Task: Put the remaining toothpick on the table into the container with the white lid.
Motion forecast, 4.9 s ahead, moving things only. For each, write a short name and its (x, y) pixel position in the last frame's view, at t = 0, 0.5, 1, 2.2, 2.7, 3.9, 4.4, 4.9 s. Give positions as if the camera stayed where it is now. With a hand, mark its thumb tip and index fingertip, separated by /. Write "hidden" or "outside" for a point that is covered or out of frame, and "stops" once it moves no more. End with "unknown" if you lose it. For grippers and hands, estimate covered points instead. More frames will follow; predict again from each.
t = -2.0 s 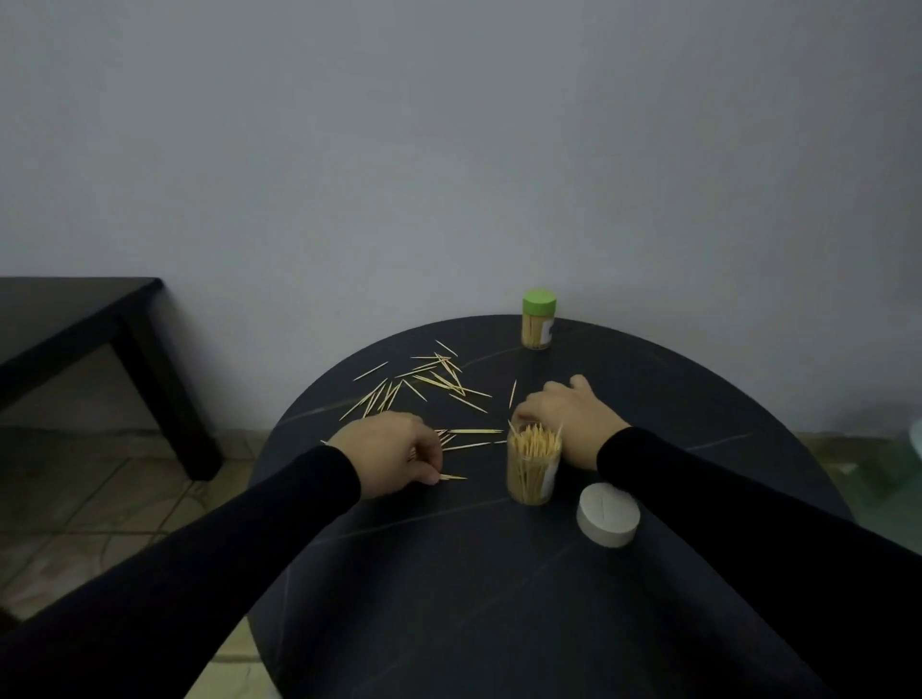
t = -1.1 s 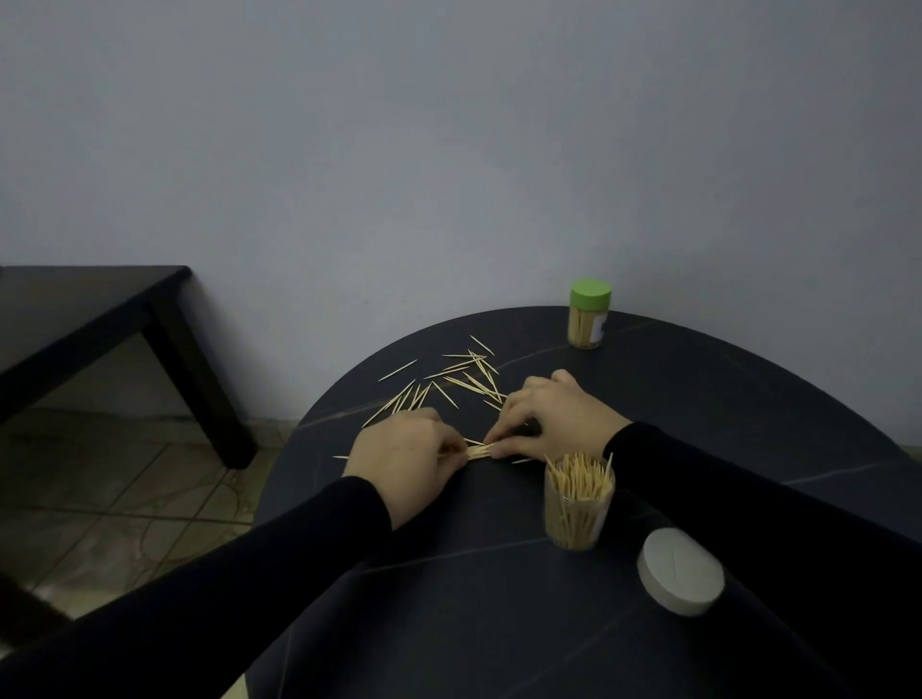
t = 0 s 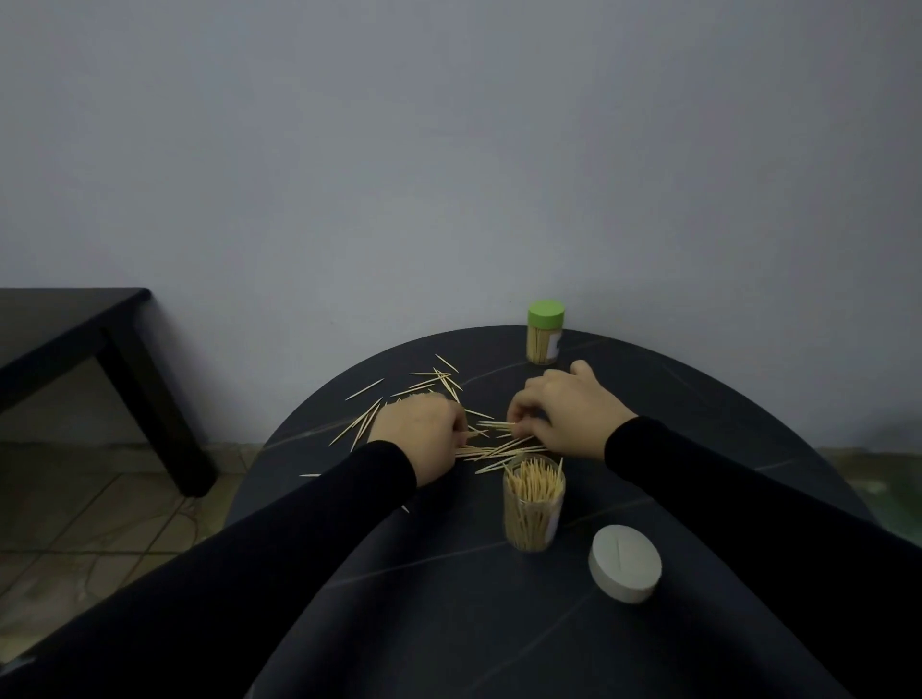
bunch of wooden toothpicks: (468, 435) (505, 384) (521, 435) hidden hidden hidden hidden hidden
bunch of wooden toothpicks: (504, 427) (545, 378) (536, 437) hidden hidden hidden hidden hidden
left hand: (465, 423)/(466, 421) (510, 384)/(509, 371) (524, 435)/(530, 400) (563, 507)/(569, 431) (549, 466)/(575, 434) (527, 434)/(543, 413) (456, 447)/(451, 431) (462, 440)/(459, 432)
right hand: (507, 420)/(505, 417) (538, 392)/(533, 388) (532, 453)/(526, 443) (548, 511)/(531, 461) (542, 510)/(531, 466) (561, 502)/(530, 452) (509, 452)/(492, 418) (520, 444)/(513, 440)

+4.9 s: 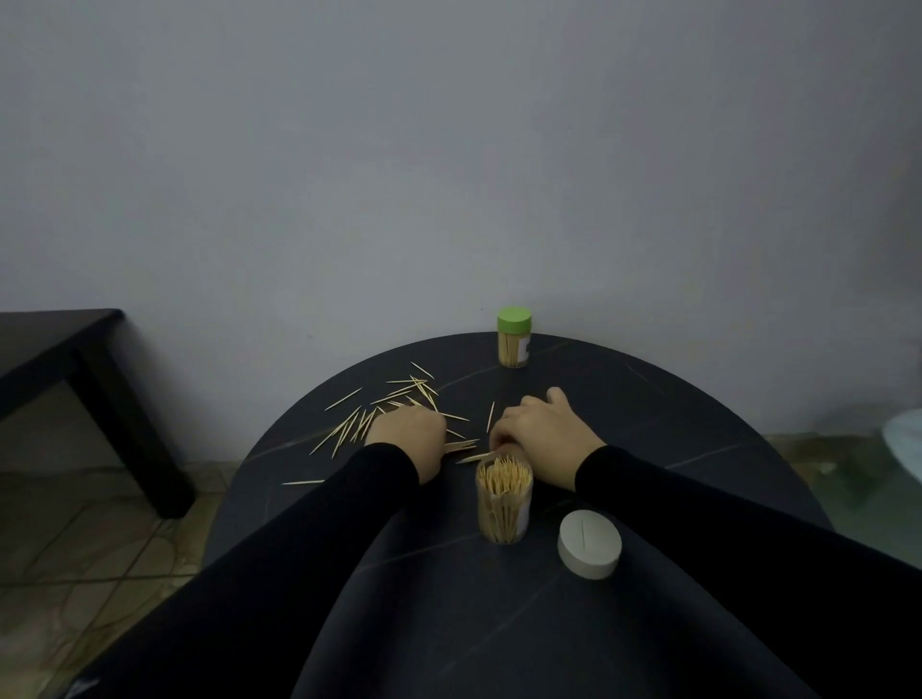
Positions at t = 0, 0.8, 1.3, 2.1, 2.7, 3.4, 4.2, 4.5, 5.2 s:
bunch of wooden toothpicks: (452, 447) (467, 403) (473, 398) (496, 451) (500, 469) hidden hidden hidden hidden
bunch of wooden toothpicks: (487, 454) (501, 428) (520, 395) (500, 421) (516, 457) hidden hidden hidden hidden
left hand: (438, 442)/(436, 435) (468, 413)/(472, 411) (480, 404)/(480, 388) (498, 451)/(505, 436) (507, 443)/(518, 424) (513, 457)/(530, 423) (492, 442)/(500, 440) (503, 425)/(514, 432) (460, 436)/(455, 437)
right hand: (492, 442)/(487, 439) (511, 423)/(504, 426) (516, 402)/(510, 402) (500, 430)/(493, 425) (515, 473)/(505, 435) (518, 492)/(507, 459) (517, 493)/(504, 459) (519, 499)/(501, 454) (496, 433)/(476, 411)

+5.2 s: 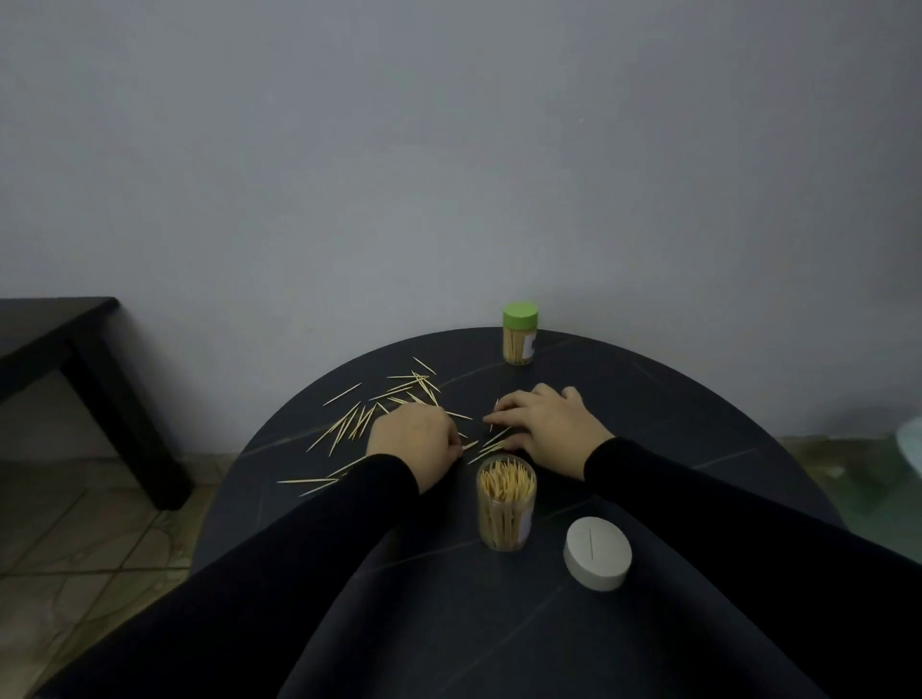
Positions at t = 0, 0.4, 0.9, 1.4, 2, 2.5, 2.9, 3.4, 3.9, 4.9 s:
bunch of wooden toothpicks: (467, 445) (464, 440) (460, 433) (482, 424) (492, 422) (484, 450) (479, 405) (499, 485) hidden hidden
bunch of wooden toothpicks: (491, 445) (483, 443) (494, 445) (513, 448) (527, 402) (509, 413) (505, 417) (511, 429) hidden hidden
left hand: (463, 436)/(457, 436) (454, 446)/(445, 442) (448, 431)/(450, 417) (478, 418)/(479, 410) (497, 422)/(497, 419) (513, 415)/(513, 382) (482, 399)/(485, 399) (493, 488)/(511, 472) (492, 449)/(492, 449) (497, 496)/(503, 448)
right hand: (500, 433)/(480, 410) (495, 430)/(495, 428) (510, 437)/(509, 422) (530, 445)/(528, 430) (521, 387)/(502, 382) (508, 416)/(488, 418) (504, 426)/(495, 431) (504, 425)/(495, 428) (514, 450)/(504, 439) (499, 496)/(498, 462)

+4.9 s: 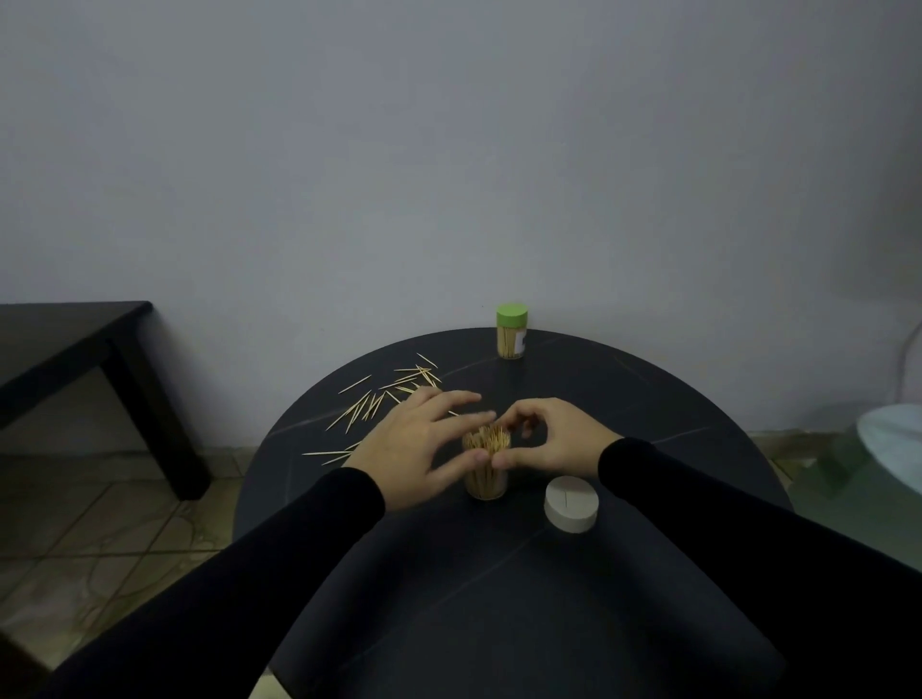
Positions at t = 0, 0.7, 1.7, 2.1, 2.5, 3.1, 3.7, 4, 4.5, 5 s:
bunch of wooden toothpicks: (363, 408) (368, 399) hidden hidden (382, 401) (424, 413) (442, 417) (451, 414) (457, 373) (474, 381)
bunch of wooden toothpicks: (415, 378) (415, 378) (421, 388) (426, 398) (429, 399) (437, 405) (465, 409) (482, 407) (495, 393) (498, 381)
left hand: (486, 452)/(492, 418) (379, 397)/(345, 395) (400, 388)/(405, 393) (373, 392)/(370, 389) (401, 409)/(381, 405) (428, 412)/(433, 412) (440, 410)/(442, 407) (448, 408)/(447, 407) (450, 381)/(454, 381) (478, 393)/(484, 387)
right hand: (488, 457)/(489, 431) (431, 379)/(434, 373) (419, 373)/(420, 377) (439, 376)/(437, 375) (437, 417)/(436, 384) (448, 400)/(442, 400) (477, 402)/(476, 398) (491, 399)/(490, 395) (509, 396)/(505, 399) (495, 401)/(485, 403)

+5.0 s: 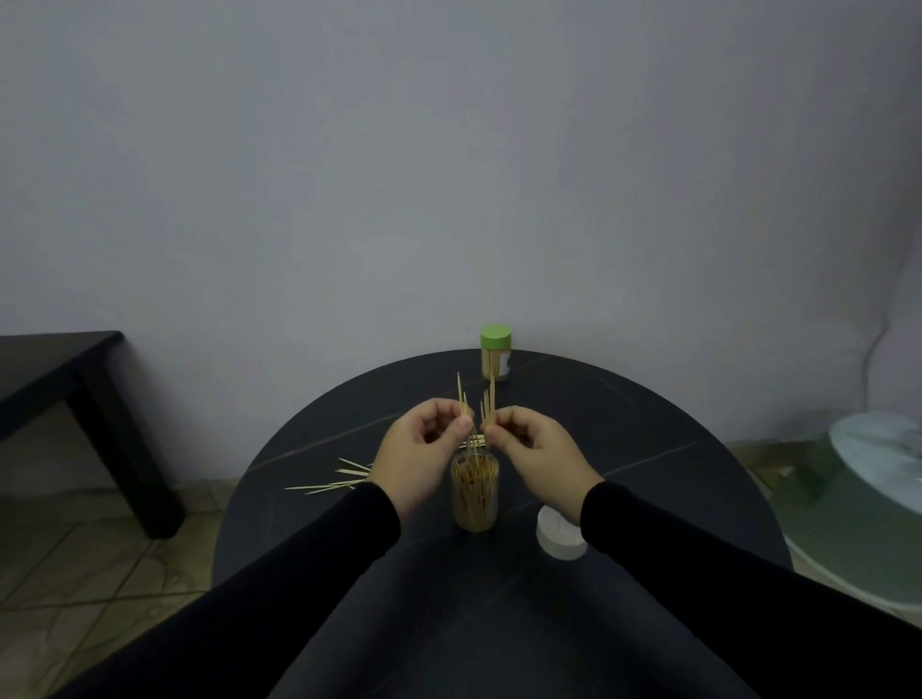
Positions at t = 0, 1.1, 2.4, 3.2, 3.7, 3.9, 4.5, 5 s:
bunch of wooden toothpicks: hidden hidden (388, 473) (418, 461) (434, 458) (438, 458) (441, 440) (447, 398)
bunch of wooden toothpicks: (475, 438) (475, 438) (475, 438) (456, 445) (465, 450) (471, 446) (490, 429) (492, 403)
left hand: (467, 421)/(473, 415) (488, 464)/(503, 447) (378, 489)/(359, 469) (414, 458)/(415, 448) (413, 448)/(409, 441) (416, 450)/(409, 444) (425, 439)/(430, 434) (441, 405)/(454, 407)
right hand: (484, 429)/(474, 431) (481, 485)/(471, 449) (499, 460)/(499, 449) (463, 438)/(456, 433) (478, 439)/(475, 429) (477, 443)/(477, 432) (497, 428)/(490, 429) (489, 399)/(479, 399)

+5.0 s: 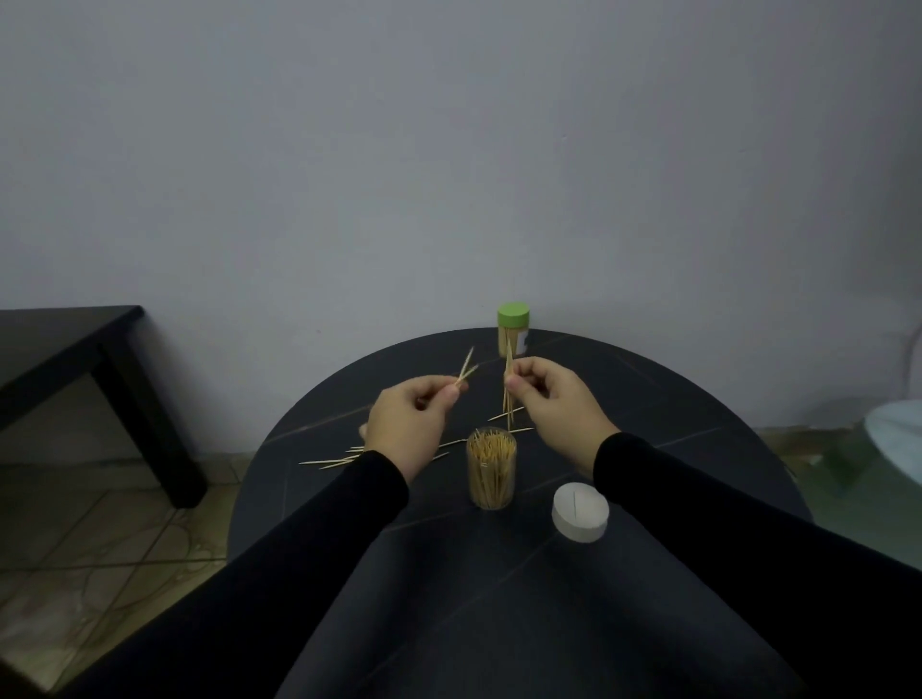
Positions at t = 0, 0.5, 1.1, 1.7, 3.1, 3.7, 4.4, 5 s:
bunch of wooden toothpicks: (462, 375) (476, 386) (479, 436) hidden hidden hidden hidden hidden
bunch of wooden toothpicks: (509, 380) (499, 405) (501, 438) hidden hidden hidden hidden hidden
wooden toothpick: hidden hidden hidden hidden hidden (445, 444) (451, 426) (475, 393)
bunch of wooden toothpicks: hidden hidden hidden hidden (505, 417) (504, 420) (511, 409) (519, 399)
left hand: (456, 382)/(470, 384) (476, 394)/(486, 382) (483, 438)/(492, 419) (510, 460)/(515, 425) (483, 429)/(491, 431) (438, 447)/(433, 426) (431, 423)/(436, 420) (482, 396)/(478, 368)
right hand: (506, 376)/(496, 377) (495, 407)/(483, 405) (501, 466)/(494, 426) (494, 469)/(486, 433) (494, 474)/(487, 440) (512, 428)/(500, 407) (499, 428)/(500, 412) (511, 380)/(499, 384)

